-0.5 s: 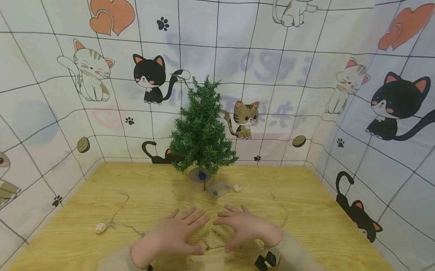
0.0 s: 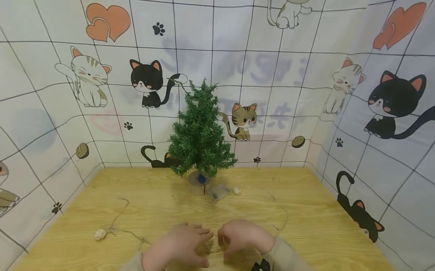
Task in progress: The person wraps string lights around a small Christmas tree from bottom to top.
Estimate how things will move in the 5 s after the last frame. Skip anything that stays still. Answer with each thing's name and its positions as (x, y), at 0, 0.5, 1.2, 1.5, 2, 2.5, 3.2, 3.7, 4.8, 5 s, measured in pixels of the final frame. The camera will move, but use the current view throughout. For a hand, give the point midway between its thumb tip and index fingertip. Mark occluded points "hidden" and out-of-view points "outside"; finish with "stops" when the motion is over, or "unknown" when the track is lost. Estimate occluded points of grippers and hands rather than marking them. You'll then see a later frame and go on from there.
twine string lights with clips and white balls: (213, 252) (214, 254) (213, 237) (213, 231) (203, 216) (191, 205) (169, 196) (170, 219) (182, 204) (167, 188)
left hand: (214, 249) (212, 251) (215, 243) (212, 238) (199, 217) (177, 198) (133, 178) (147, 214) (179, 209) (165, 189)
right hand: (225, 253) (230, 254) (223, 239) (218, 230) (213, 226) (215, 221) (222, 215) (224, 216) (203, 203) (206, 193)

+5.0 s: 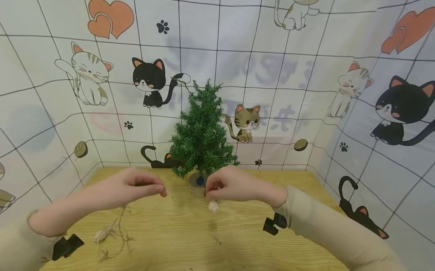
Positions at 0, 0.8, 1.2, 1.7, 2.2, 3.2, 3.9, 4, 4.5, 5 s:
twine string lights with clips and white balls: (170, 192) (172, 144) (183, 150) (179, 144) (177, 140) (177, 134) (205, 128) (208, 127) (203, 109) (205, 110)
left hand: (167, 193) (168, 153) (180, 159) (171, 150) (176, 145) (173, 130) (205, 118) (209, 118) (206, 120) (192, 131)
right hand: (210, 198) (216, 147) (238, 149) (239, 150) (242, 144) (235, 150) (213, 119) (210, 120) (215, 108) (227, 95)

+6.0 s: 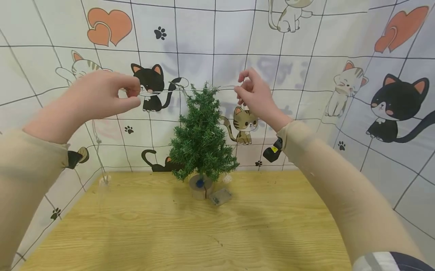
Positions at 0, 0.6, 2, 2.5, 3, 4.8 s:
twine string lights with clips and white balls: (170, 90) (179, 67) (178, 72) (174, 84) (171, 110) (157, 144)
left hand: (137, 99) (148, 67) (152, 77) (156, 89) (154, 118) (150, 156)
right hand: (238, 86) (234, 89) (231, 92) (231, 100) (227, 118) (224, 138)

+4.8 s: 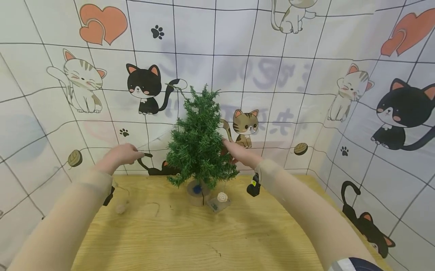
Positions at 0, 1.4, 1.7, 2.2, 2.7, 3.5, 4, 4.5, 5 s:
twine string lights with clips and white balls: (153, 148) (178, 203) (167, 194) (136, 154) (135, 144) (162, 182) (171, 183) (147, 146) (157, 124)
small green Christmas tree: (200, 148) (203, 160) stops
left hand: (146, 160) (187, 204) (177, 198) (131, 158) (131, 145) (167, 183) (174, 173) (147, 148) (157, 125)
right hand: (224, 141) (227, 171) (229, 171) (238, 148) (241, 135) (228, 137) (227, 138) (231, 137) (237, 132)

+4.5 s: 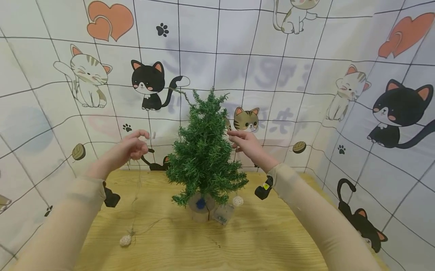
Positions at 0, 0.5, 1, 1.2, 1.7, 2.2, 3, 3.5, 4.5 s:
twine string lights with clips and white balls: (151, 141) (161, 119) (168, 127) (169, 138) (158, 145) (143, 155) (123, 164) (135, 156) (176, 165)
left hand: (150, 142) (160, 121) (170, 125) (170, 135) (154, 143) (135, 156) (119, 164) (130, 160) (182, 166)
right hand: (231, 134) (237, 129) (235, 127) (232, 132) (233, 146) (233, 153) (240, 154) (236, 140) (177, 167)

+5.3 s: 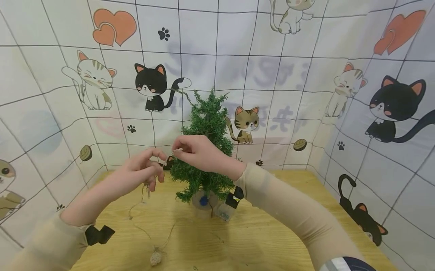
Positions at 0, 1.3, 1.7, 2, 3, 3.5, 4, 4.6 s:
twine string lights with clips and white balls: (166, 157) (176, 155) (179, 153) (186, 164) (195, 166) (193, 166) (196, 171) (200, 169)
left hand: (167, 166) (161, 166) (167, 160) (174, 170) (186, 173) (176, 174) (184, 169) (191, 165)
right hand: (176, 154) (198, 151) (203, 151) (210, 163) (220, 169) (222, 169) (227, 171) (230, 152)

